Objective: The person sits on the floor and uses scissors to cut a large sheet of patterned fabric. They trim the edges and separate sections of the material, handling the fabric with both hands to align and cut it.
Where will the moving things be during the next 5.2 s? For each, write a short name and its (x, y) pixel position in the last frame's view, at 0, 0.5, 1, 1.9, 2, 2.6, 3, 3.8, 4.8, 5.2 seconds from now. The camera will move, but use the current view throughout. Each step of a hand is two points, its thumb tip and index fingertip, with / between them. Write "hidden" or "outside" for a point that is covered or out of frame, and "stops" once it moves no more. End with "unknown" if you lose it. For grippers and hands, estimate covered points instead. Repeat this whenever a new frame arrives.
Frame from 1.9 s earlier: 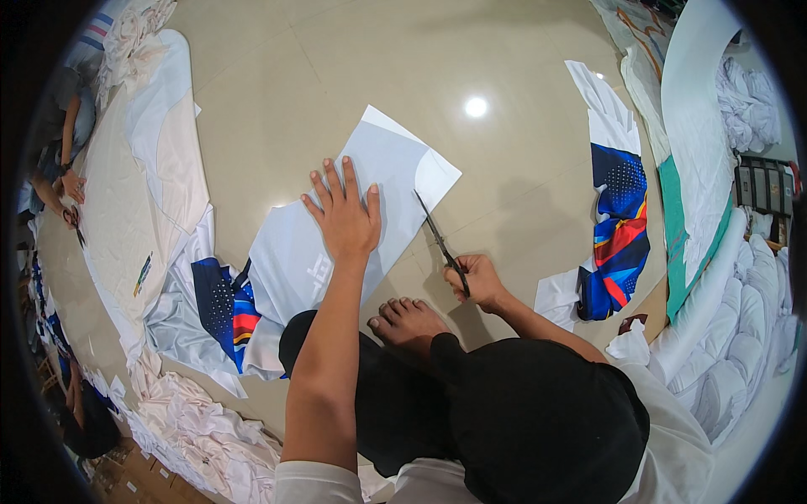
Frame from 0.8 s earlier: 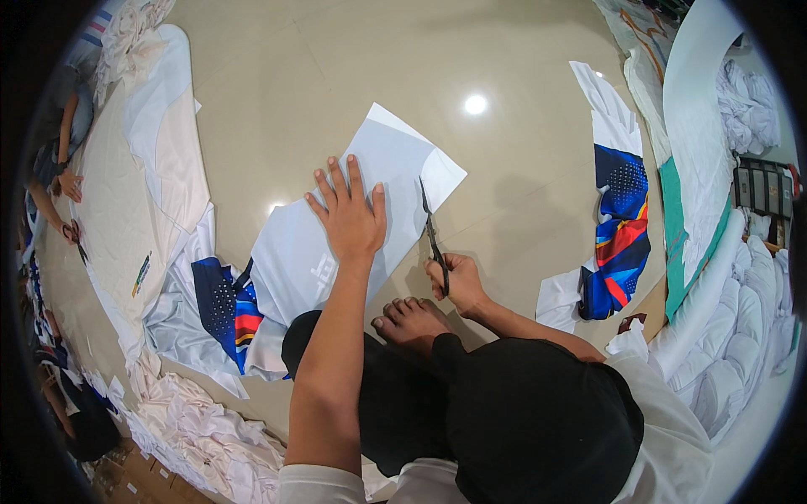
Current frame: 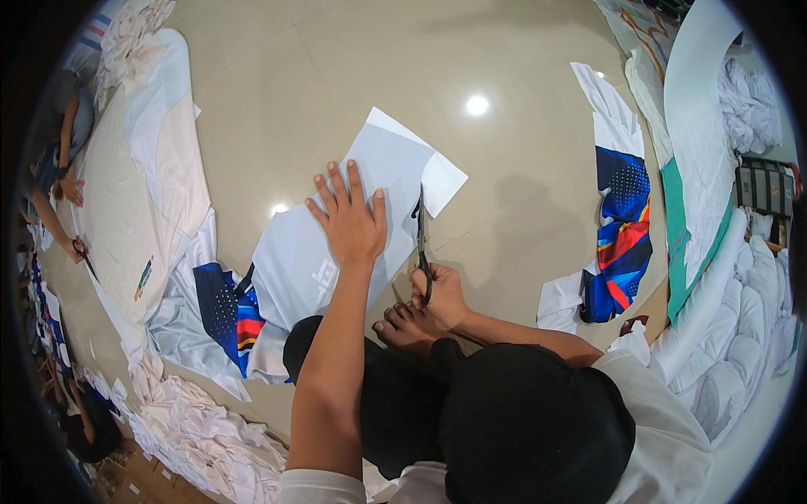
black scissors: (421, 244) (416, 238) (413, 236) (410, 230) (409, 227) (406, 226) (406, 221) (407, 208) (413, 201) (431, 206)
right hand: (410, 270)/(414, 282) (402, 256)/(404, 269) (399, 256)/(399, 268) (393, 249)/(394, 262) (391, 246)/(393, 259) (386, 243)/(388, 256) (386, 239)/(386, 252) (386, 225)/(386, 241) (392, 214)/(391, 227) (412, 220)/(412, 234)

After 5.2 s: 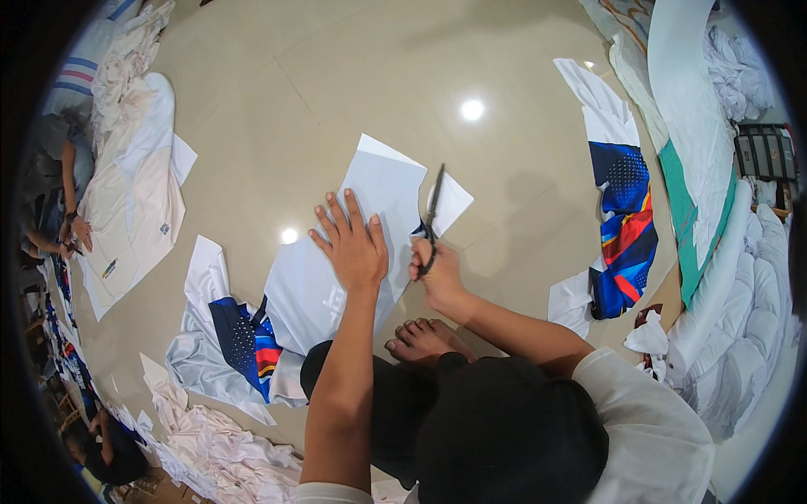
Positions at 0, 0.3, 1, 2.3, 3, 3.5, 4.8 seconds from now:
black scissors: (430, 223) (518, 265) (514, 268) (497, 225) (499, 228) (489, 222) (479, 215)
pale blue fabric panel with logo: (343, 260) (347, 262) (356, 267) hidden (361, 268) hidden hidden
white quarter-circle fabric scrap: (450, 203) (507, 241) (565, 272) hidden hidden hidden hidden
narrow white fabric scrap: (381, 147) (381, 147) (421, 170) stops
right hand: (413, 239)/(415, 251) (501, 281)/(502, 293) (515, 293)/(530, 299) (510, 250)/(522, 254) (511, 253)/(523, 256) (503, 246)/(515, 251) (494, 240)/(509, 245)

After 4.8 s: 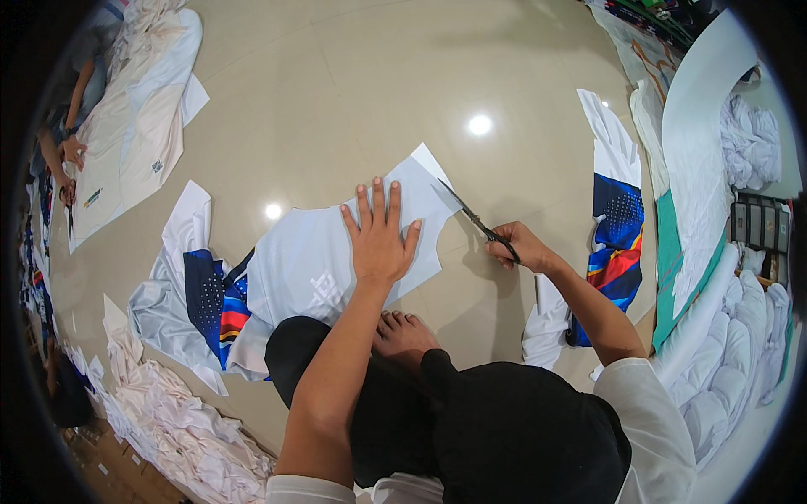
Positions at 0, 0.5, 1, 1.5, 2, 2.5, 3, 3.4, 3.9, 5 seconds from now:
black scissors: (477, 220) (477, 222) (470, 211) (469, 213) (470, 216) (463, 206) (463, 206) (461, 204) (463, 208) (452, 193)
right hand: (487, 248)/(500, 255) (487, 249)/(499, 257) (478, 238)/(492, 247) (479, 241)/(492, 248) (479, 241)/(493, 249) (472, 232)/(486, 240) (471, 232)/(487, 239) (469, 232)/(484, 238) (472, 234)/(485, 241) (461, 219)/(476, 226)

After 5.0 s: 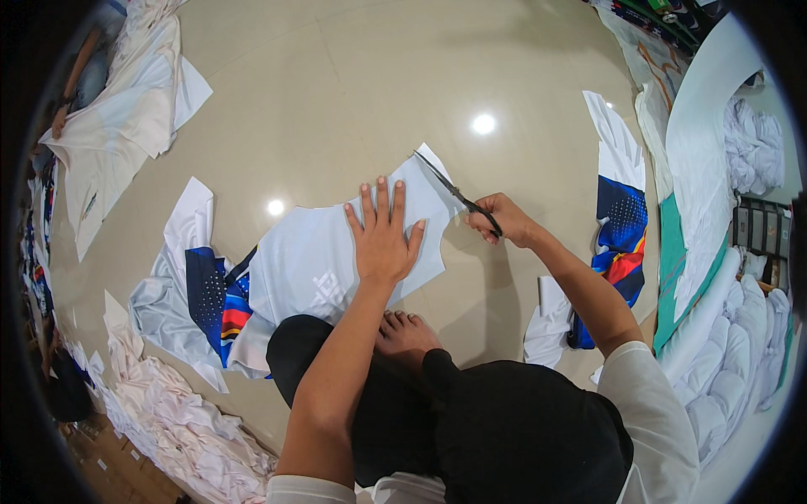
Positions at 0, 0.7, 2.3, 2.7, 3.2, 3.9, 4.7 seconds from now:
black scissors: (456, 193) (462, 194) (457, 193) (456, 195) (455, 193) (456, 192) (547, 286)
narrow white fabric scrap: (434, 160) (434, 160) (434, 160) (434, 160) (434, 160) (434, 160) (560, 294)
right hand: (464, 219)/(480, 227) (471, 222)/(487, 228) (468, 220)/(481, 226) (470, 224)/(482, 230) (469, 221)/(480, 227) (470, 221)/(481, 228) (528, 309)/(528, 308)

